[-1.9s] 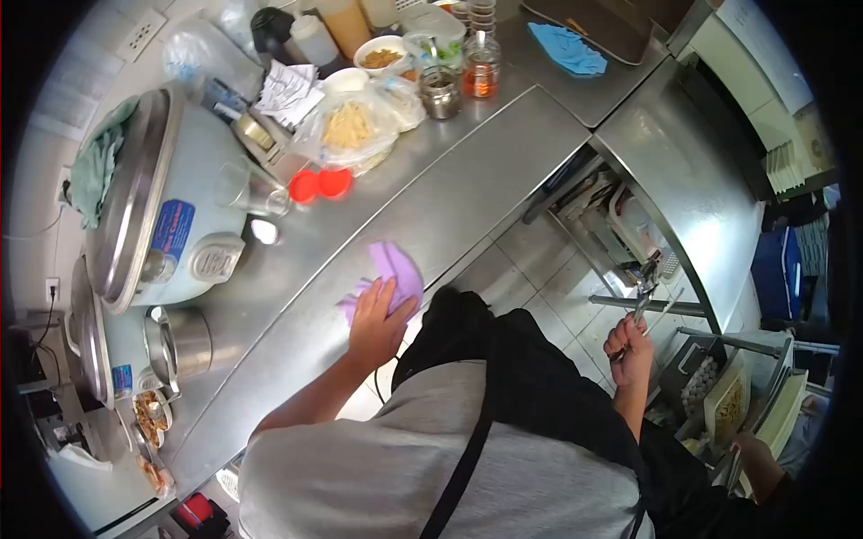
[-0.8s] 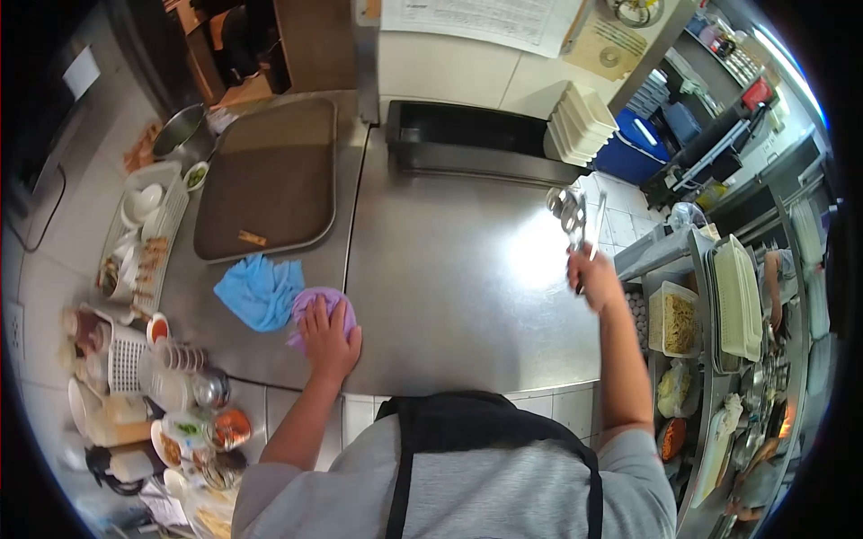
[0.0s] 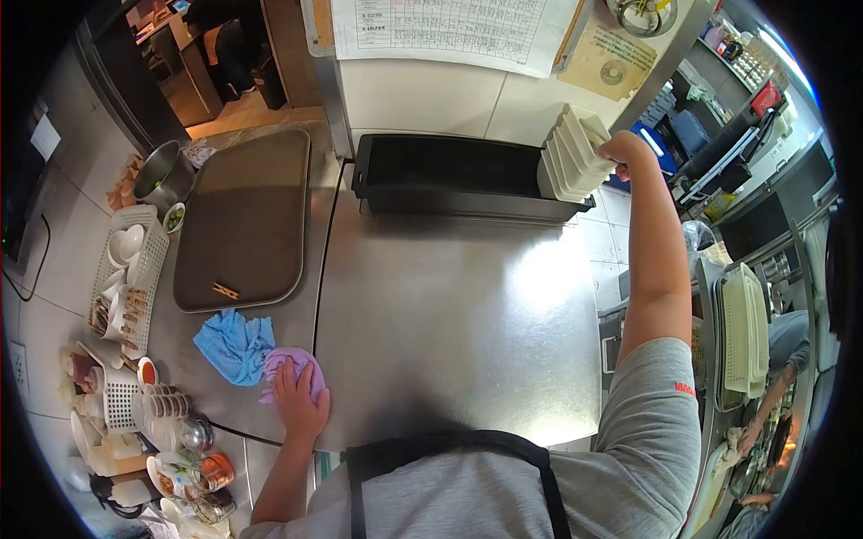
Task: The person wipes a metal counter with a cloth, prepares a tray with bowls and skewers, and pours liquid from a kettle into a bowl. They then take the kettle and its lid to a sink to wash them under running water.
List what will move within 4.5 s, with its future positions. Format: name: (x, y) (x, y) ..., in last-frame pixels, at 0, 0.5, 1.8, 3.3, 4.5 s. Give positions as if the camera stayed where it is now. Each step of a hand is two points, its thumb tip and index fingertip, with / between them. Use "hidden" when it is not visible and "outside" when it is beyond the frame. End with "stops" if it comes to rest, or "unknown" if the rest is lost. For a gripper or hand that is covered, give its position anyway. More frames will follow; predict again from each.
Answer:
purple cloth: (290, 374) (290, 373) (534, 294) (487, 464) (279, 480)
blue cloth: (233, 345) (233, 345) (236, 336) (400, 481) (275, 489)
right hand: (602, 154)/(614, 161) (563, 160)/(574, 150) (515, 306)/(519, 291) (494, 451)/(473, 457) (289, 498)/(270, 483)

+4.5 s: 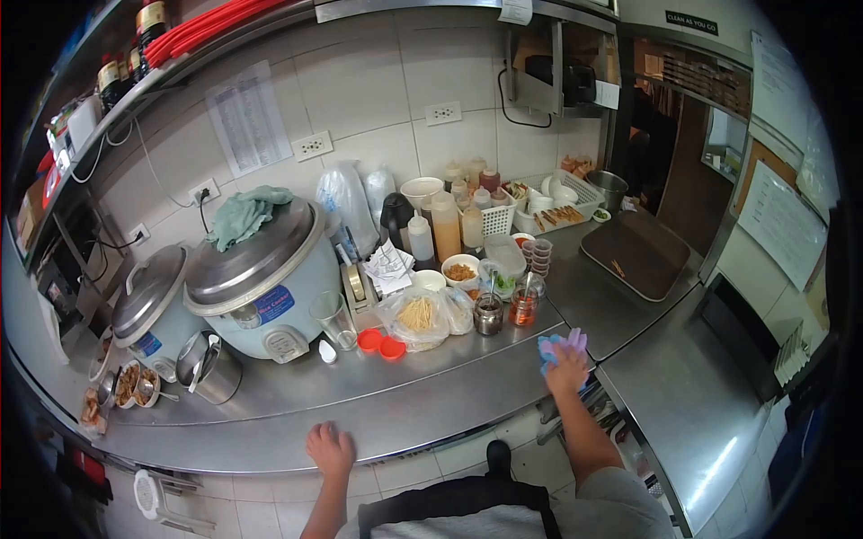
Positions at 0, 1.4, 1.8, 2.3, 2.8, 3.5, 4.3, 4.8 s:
purple cloth: (569, 350) (457, 406) (460, 401) stops
blue cloth: (553, 353) (451, 417) (450, 409) (452, 406) hidden hidden (457, 408) (428, 414)
wooden clothespin: (619, 267) hidden (598, 240) (577, 217) (576, 213) (577, 212) hidden hidden
brown serving tray: (636, 253) (636, 253) (636, 253) (636, 253) (636, 253) (649, 246) stops
left hand: (342, 436)/(328, 425) (451, 383)/(428, 366) stops
right hand: (549, 367)/(558, 347) (614, 259)/(619, 256) (602, 227)/(604, 229) (586, 215)/(588, 217) (581, 208)/(582, 210) (618, 252)/(624, 248) (590, 202)/(593, 195) (544, 202)/(544, 204)

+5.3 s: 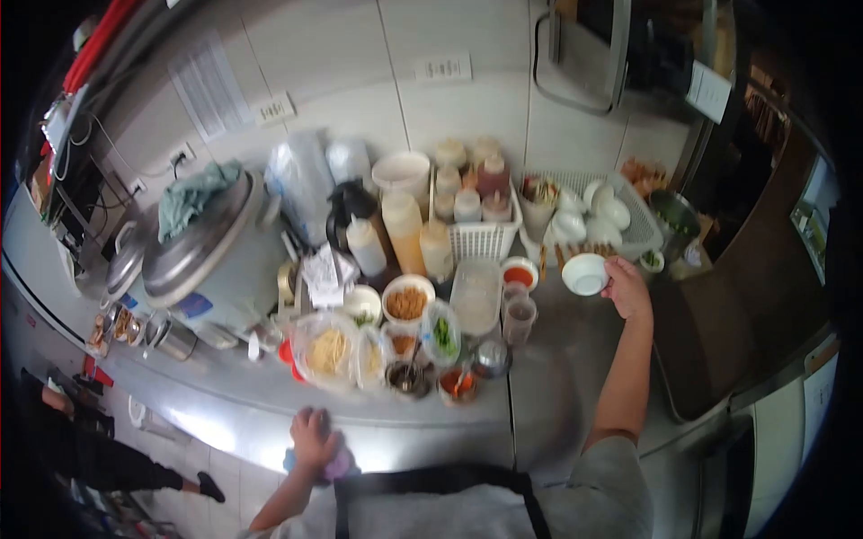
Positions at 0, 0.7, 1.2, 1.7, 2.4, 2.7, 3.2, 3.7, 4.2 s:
blue cloth: (313, 465) (320, 468) (320, 470) (323, 474) stops
squeeze bottle of dark sauce: (496, 209) (496, 209) (496, 202) (632, 303) (618, 313) (628, 311) (626, 310) (620, 316) (544, 197)
right hand: (606, 265)/(599, 267) (511, 222)/(523, 202) (485, 210)/(503, 186) (640, 275)/(669, 241) (611, 339)/(635, 302) (626, 320)/(621, 292) (623, 307)/(619, 295) (620, 329)/(623, 299) (528, 207)/(552, 174)

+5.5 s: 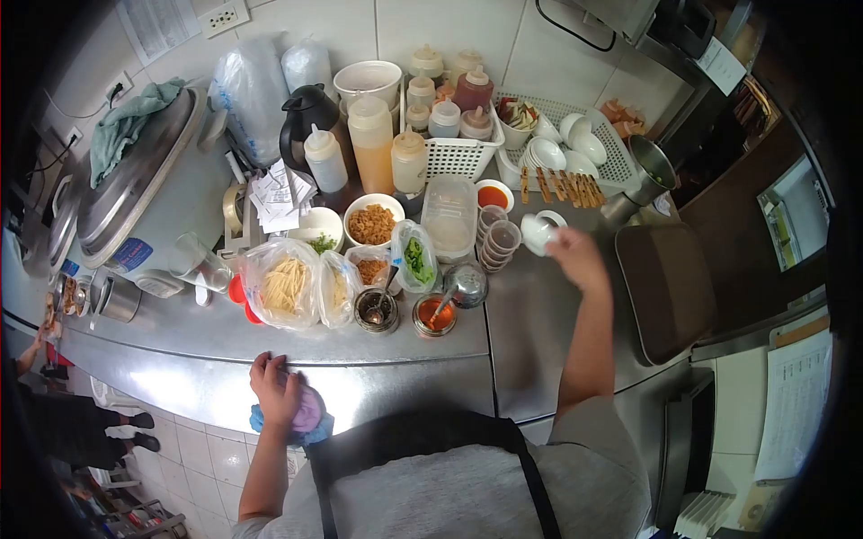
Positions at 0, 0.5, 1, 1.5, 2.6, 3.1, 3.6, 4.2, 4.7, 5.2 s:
small white sauce bowl: (537, 234) (536, 226) (532, 213) stops
tall stack of clear sauce cups: (500, 244) (500, 244) (500, 244) (529, 262) (692, 390) (706, 395) (706, 395) (706, 395) hidden hidden
short stack of clear sauce cups: (491, 221) (491, 221) (491, 221) (491, 221) (491, 221) (491, 221) (519, 234) (704, 407) (698, 390) (711, 402)
right hand: (547, 246)/(547, 239) (534, 247)/(532, 241) (531, 231)/(532, 226) (549, 256)/(517, 256) (720, 387)/(710, 384) (606, 262)/(577, 258) (527, 225)/(519, 222) (710, 401)/(705, 403) (694, 387)/(690, 387) (698, 396)/(701, 405)

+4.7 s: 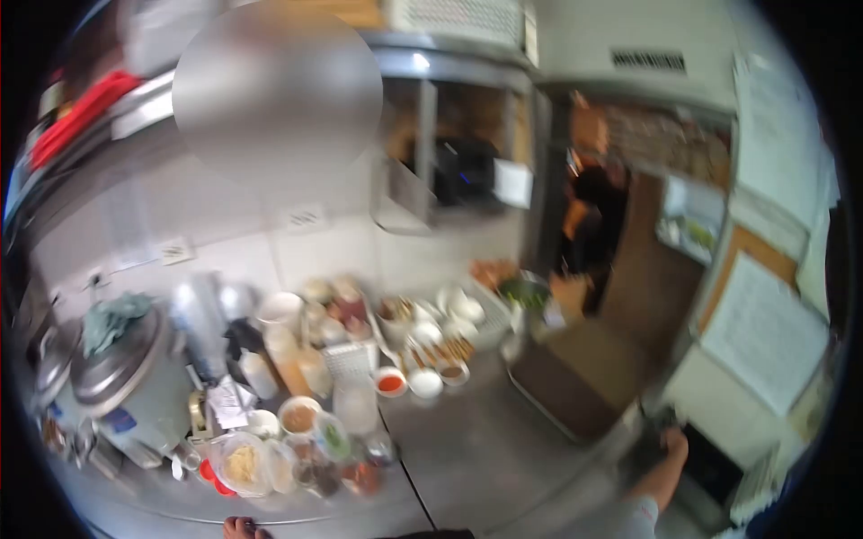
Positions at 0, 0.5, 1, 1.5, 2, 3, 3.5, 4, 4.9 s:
tall squeeze bottle of brown sauce: (345, 284) (345, 284) (345, 284) (345, 284) (341, 290) (480, 384) (506, 394) (477, 376) (479, 378)
right hand: (660, 427)/(658, 430) (653, 432)/(665, 435) (649, 424)/(664, 426) (417, 319)/(432, 301) (330, 287)/(343, 273) (475, 348)/(483, 324) (486, 411)/(515, 383) (479, 384)/(459, 362) (474, 380)/(469, 370)

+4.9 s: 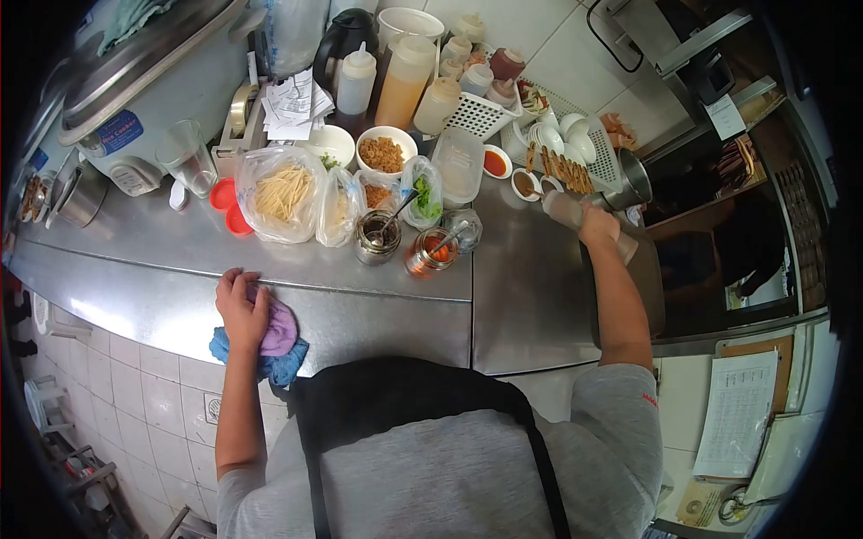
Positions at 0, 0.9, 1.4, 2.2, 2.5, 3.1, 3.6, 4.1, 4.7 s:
purple cloth: (276, 327) (277, 330) (277, 329) (276, 325) (280, 333) (276, 327) (277, 328) (276, 324) (258, 325)
blue cloth: (270, 360) (271, 361) (271, 358) (222, 344) (259, 353) (271, 361) (275, 361) (274, 358) (253, 367)
tall squeeze bottle of brown sauce: (588, 224) (559, 246) (599, 75) (504, 44) stops
left hand: (262, 291)/(253, 277) (263, 292)/(255, 280) (261, 292)/(253, 279) (261, 292)/(253, 282) (261, 294)/(255, 283) (260, 294)/(254, 285) (260, 297)/(253, 289) (261, 291)/(253, 287) (301, 341)/(265, 306)
right hand: (589, 224)/(588, 211) (564, 245)/(598, 224) (607, 54)/(634, 43) (524, 5)/outside (652, 475)/(695, 491) unknown

